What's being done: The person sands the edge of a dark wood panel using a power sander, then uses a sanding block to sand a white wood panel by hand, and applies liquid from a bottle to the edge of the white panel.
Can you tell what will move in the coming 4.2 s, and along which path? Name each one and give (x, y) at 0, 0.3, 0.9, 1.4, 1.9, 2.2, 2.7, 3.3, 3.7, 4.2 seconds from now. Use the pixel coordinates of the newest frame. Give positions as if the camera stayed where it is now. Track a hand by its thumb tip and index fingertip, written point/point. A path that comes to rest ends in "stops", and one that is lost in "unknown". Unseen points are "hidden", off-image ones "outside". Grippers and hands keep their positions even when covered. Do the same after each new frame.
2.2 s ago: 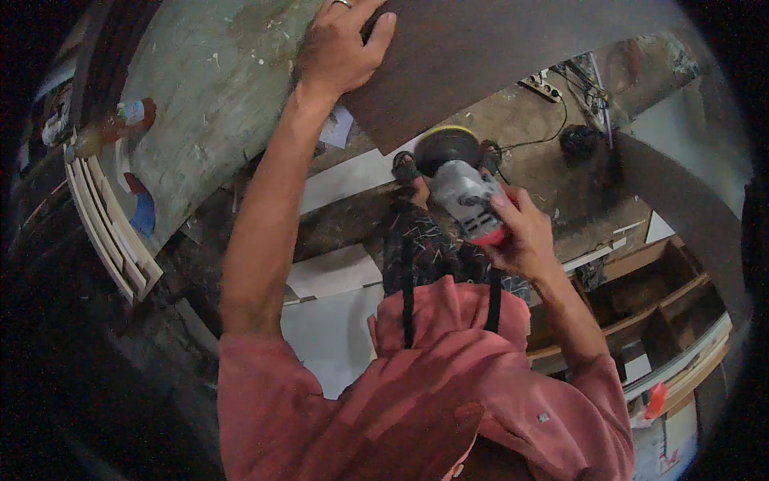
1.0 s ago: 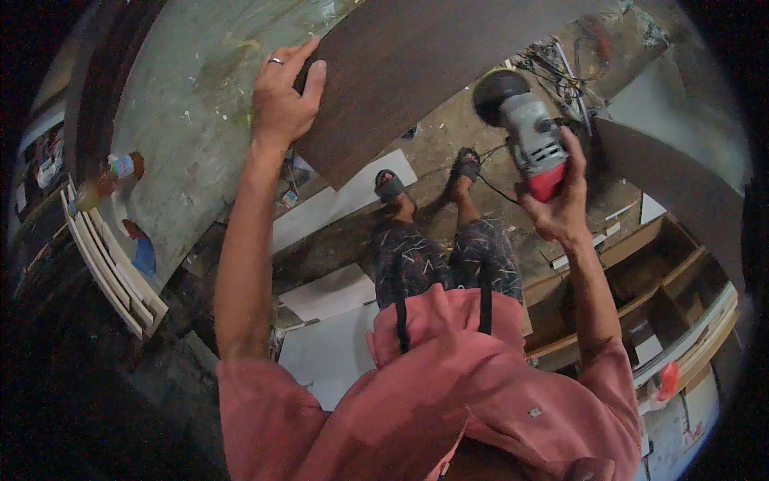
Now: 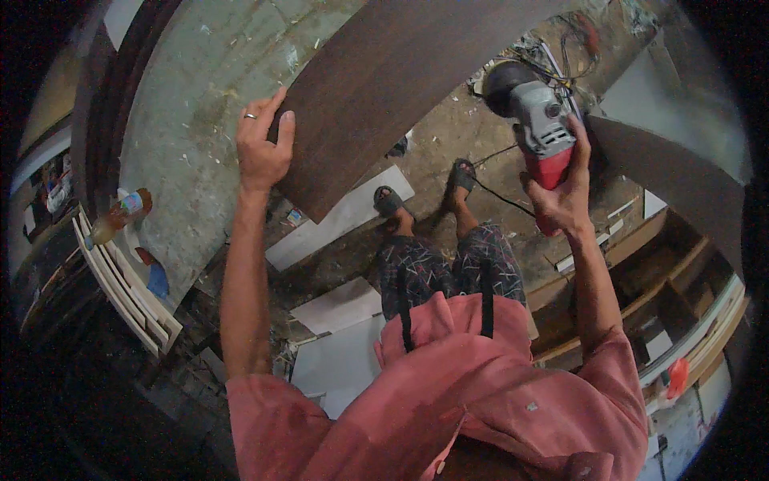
red and grey power sander: (541, 130) (445, 192) (529, 122) (476, 162) (478, 149) (549, 88) (531, 121) (550, 86) (595, 104) (489, 163)
long dark wood panel: (379, 82) (393, 66) (412, 56) (425, 41) (431, 37) (431, 36) (450, 17) (455, 14) (467, 6) (451, 31)
left hand: (288, 113)/(285, 89) (287, 114)/(283, 90) (288, 117)/(284, 93) (316, 71)/(309, 57) (312, 74)/(308, 61) (308, 77)/(305, 64) (361, 18)/(357, 6) (371, 5)/outside outside (420, 0)/outside
right hand: (529, 180)/(558, 119) (474, 235)/(464, 179) (529, 176)/(551, 110) (507, 206)/(497, 147) (506, 196)/(492, 134) (561, 141)/(570, 78) (554, 169)/(553, 103) (563, 138)/(569, 72) (598, 149)/(616, 95) (513, 210)/(509, 148)

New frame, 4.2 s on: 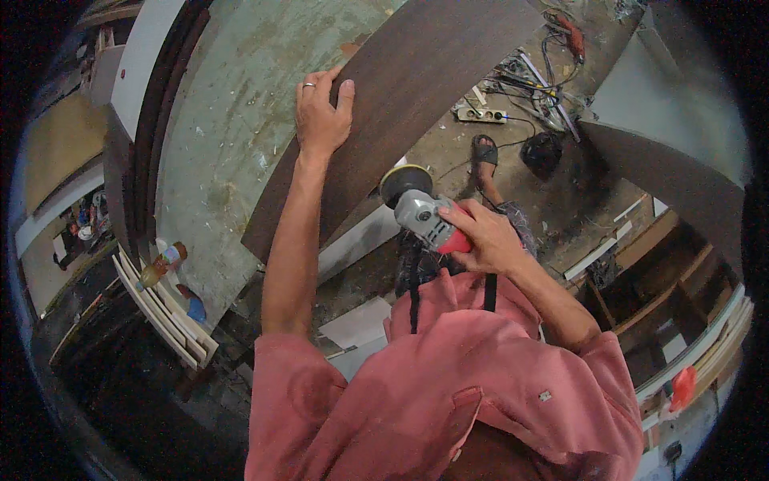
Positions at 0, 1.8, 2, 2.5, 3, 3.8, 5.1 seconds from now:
red and grey power sander: (427, 219) (584, 155) (582, 176) (436, 206) (434, 186) (578, 75) (456, 170)
long dark wood panel: (384, 102) (371, 78) (375, 97) (364, 110) (381, 98) (379, 101) (388, 93)
left hand: (350, 83)/(338, 68) (420, 132)/(415, 90) (406, 142)/(386, 86) (302, 153)/(283, 131) (298, 156)/(282, 135) (291, 167)/(274, 146) (339, 120)/(322, 94)
right hand: (458, 253)/(437, 207) (561, 195)/(606, 152) (562, 204)/(607, 161) (462, 240)/(449, 189) (460, 225)/(445, 170) (578, 112)/(596, 61) (489, 206)/(466, 150)

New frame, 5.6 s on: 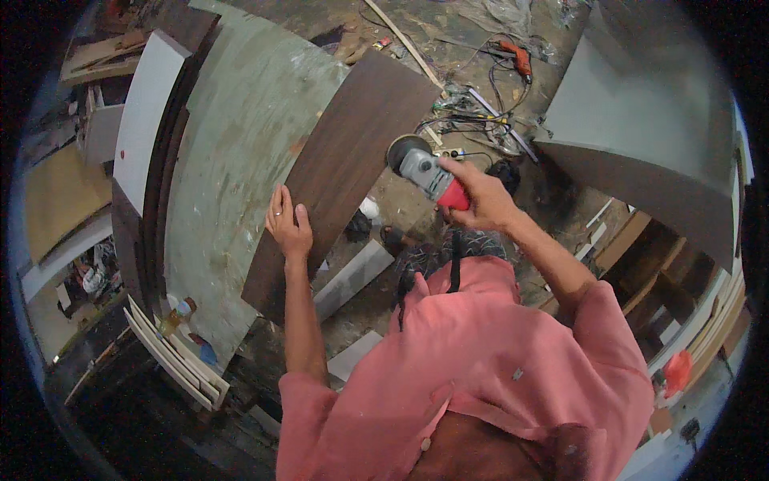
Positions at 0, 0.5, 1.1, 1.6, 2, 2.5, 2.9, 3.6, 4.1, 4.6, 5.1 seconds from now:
red and grey power sander: (431, 176) (498, 117) (528, 168) (544, 162) (540, 162) (531, 179) (509, 207) (511, 226) (467, 49) (232, 96) (204, 147)
long dark wood panel: (336, 171) (336, 174) (319, 172) (320, 181) (306, 192) stops
left hand: (300, 205)/(284, 187) (298, 208)/(282, 189) (428, 104)/(419, 72) (378, 169)/(370, 137) (406, 194)/(387, 171) (516, 223)/(516, 172) (480, 238)/(487, 214) (490, 266)/(486, 222) (519, 106)/(483, 93) (275, 55)/(280, 86) (229, 105)/(237, 132)
right hand: (458, 211)/(441, 159) (498, 156)/(511, 100) (513, 200)/(536, 156) (529, 181)/(561, 141) (535, 139)/(549, 109) (540, 145)/(539, 134) (511, 181)/(528, 156) (483, 223)/(506, 213) (496, 186)/(492, 167) outside outside

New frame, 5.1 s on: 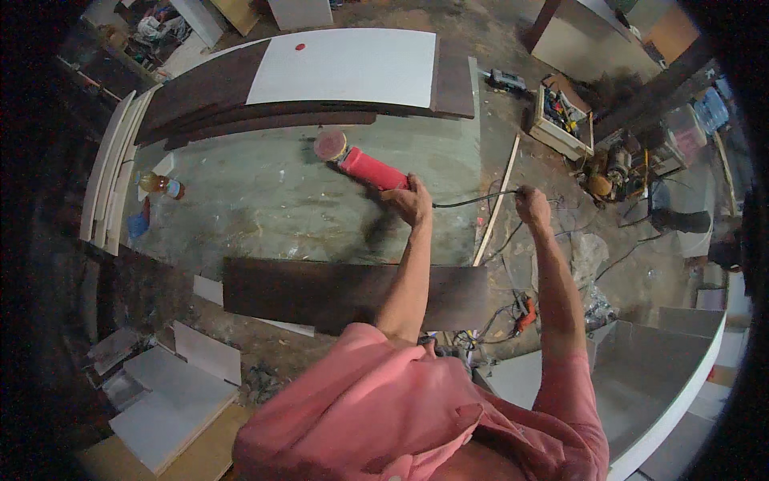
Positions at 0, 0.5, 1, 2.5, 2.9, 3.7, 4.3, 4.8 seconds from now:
red and grey power sander: (367, 167) (398, 161) stops
red sandpaper sheet with blue back: (138, 222) (138, 222) (138, 222) (138, 222) (138, 222) (138, 222) (149, 194) (153, 203)
small white wooden block: (159, 172) (159, 172) (159, 172) (159, 172) (159, 172) (174, 154) (185, 155) (158, 177)
left hand: (410, 173)/(384, 185) (439, 172)/(404, 180) (310, 304)/(296, 301) (226, 321)/(222, 316) (159, 257)/(158, 254) (160, 188)/(158, 162) (170, 180)/(171, 154) (149, 209)/(150, 188)
right hand: (518, 196)/(521, 195) (508, 289)/(509, 283) (483, 315)/(483, 304) (225, 256)/(216, 242) (188, 212)/(193, 200) (180, 216)/(186, 196) (182, 199)/(188, 198) (177, 232)/(187, 216)

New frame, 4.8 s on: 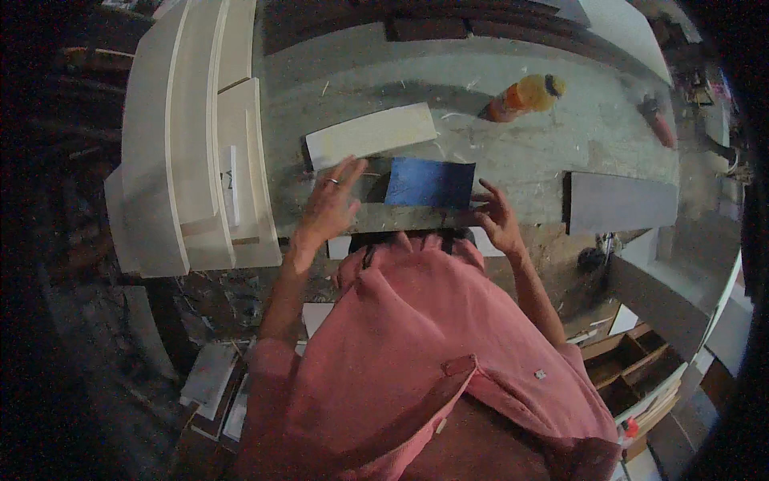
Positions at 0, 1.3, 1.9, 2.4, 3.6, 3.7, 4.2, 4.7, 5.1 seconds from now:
red sandpaper sheet with blue back: (430, 183) (411, 144) (380, 129) (376, 132) (381, 130) (391, 126) (395, 131) (392, 132) (400, 126)
small white wooden block: (370, 135) (360, 126) (368, 116) (365, 115) (375, 105) (381, 102) (344, 114) stops
left hand: (356, 199)/(360, 158) (382, 162)/(361, 145) (336, 148)/(323, 135) (335, 154)/(322, 141) (342, 141)/(329, 125) (365, 132)/(355, 113) (416, 123)/(417, 117) (417, 122)/(412, 117) (402, 103)/(400, 95)
right hand: (477, 214)/(481, 184) (460, 144)/(459, 144) (428, 125)/(433, 123) (426, 129)/(431, 119) (423, 138)/(433, 131) (425, 140)/(436, 132) (419, 143)/(431, 134) (420, 143)/(430, 134) (441, 149)/(447, 138)

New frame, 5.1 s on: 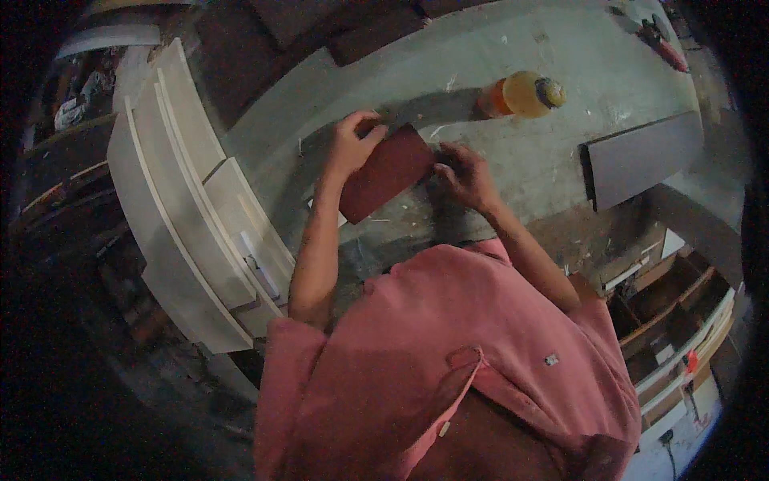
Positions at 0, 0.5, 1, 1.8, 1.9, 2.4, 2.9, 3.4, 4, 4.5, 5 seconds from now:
small white wooden block: (336, 207) (316, 222) (308, 224) (308, 220) (306, 220) (306, 218) (306, 215) (313, 210) (300, 211) (309, 214) (318, 217)
left hand: (382, 130)/(377, 120) (345, 214)/(309, 201) (362, 216)/(317, 182) (362, 209)/(324, 183) (362, 209)/(324, 183) (360, 208)/(324, 184) (350, 203)/(321, 181) (352, 203)/(331, 182) (372, 202)/(349, 169) (369, 207)/(347, 169) (356, 212)/(335, 177)
right hand: (440, 166)/(443, 149) (402, 184)/(375, 171) (386, 201)/(352, 183) (349, 187)/(342, 177) (345, 187)/(339, 180) (347, 177)/(340, 168) (380, 217)/(355, 193) (397, 189)/(380, 153) (400, 186)/(367, 157) (400, 183)/(373, 153) (417, 174)/(390, 148)

